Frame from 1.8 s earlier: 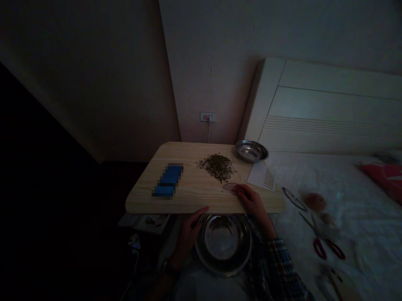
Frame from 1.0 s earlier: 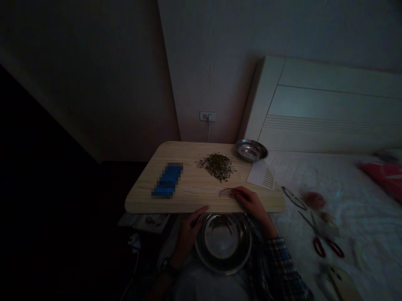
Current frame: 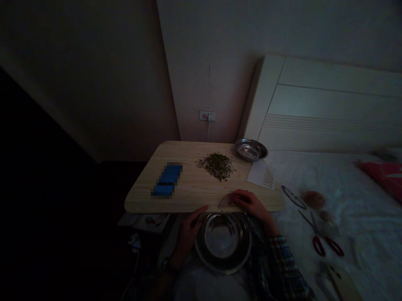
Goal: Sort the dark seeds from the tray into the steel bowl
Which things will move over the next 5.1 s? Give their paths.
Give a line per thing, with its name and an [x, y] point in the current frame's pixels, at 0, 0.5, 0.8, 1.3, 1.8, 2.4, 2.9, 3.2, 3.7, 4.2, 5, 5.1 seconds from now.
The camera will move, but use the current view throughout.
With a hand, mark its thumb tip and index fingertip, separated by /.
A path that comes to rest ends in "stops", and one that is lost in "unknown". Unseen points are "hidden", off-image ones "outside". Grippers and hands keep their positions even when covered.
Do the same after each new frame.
clear plastic semicircular scraper: [226, 201] [229, 194] [232, 187] [233, 184] [231, 170] stops
right hand: [235, 200]/[231, 198] [238, 195]/[234, 192] [241, 191]/[238, 187] [242, 190]/[239, 186] [240, 177]/[237, 173] [240, 179]/[238, 175] stops

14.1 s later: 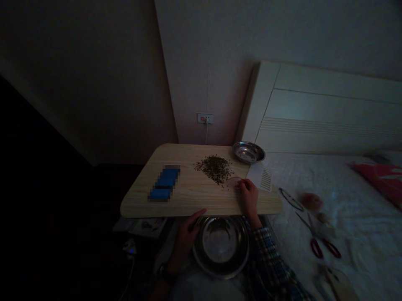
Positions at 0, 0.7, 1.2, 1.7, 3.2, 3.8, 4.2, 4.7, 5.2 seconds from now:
clear plastic semicircular scraper: [234, 181] [235, 184] [235, 184] [235, 187] [228, 202] [235, 187] [235, 185] [233, 189] [232, 189]
right hand: [243, 184]/[239, 183] [243, 187]/[240, 186] [243, 188]/[239, 187] [244, 190]/[241, 189] [237, 203]/[234, 203] [245, 194]/[242, 190] [242, 191]/[240, 189] [241, 193]/[239, 191] [241, 194]/[239, 192]

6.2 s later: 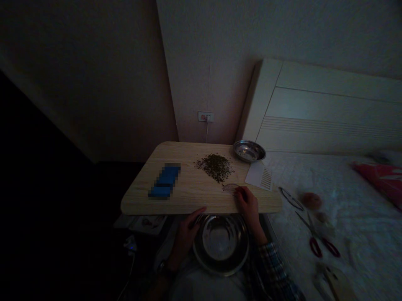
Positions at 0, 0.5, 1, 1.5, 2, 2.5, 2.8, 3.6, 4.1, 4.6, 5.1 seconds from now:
clear plastic semicircular scraper: [231, 188] [227, 192] [224, 197] [223, 204] [231, 188] [231, 185] [230, 185] [229, 185] [227, 187] [226, 187] [228, 190]
right hand: [239, 193]/[237, 191] [236, 195]/[234, 194] [234, 200]/[230, 197] [232, 205]/[229, 203] [239, 194]/[237, 190] [239, 191]/[237, 188] [238, 191]/[236, 188] [237, 190]/[235, 187] [236, 191]/[234, 189] [235, 191]/[232, 189] [237, 193]/[234, 192]

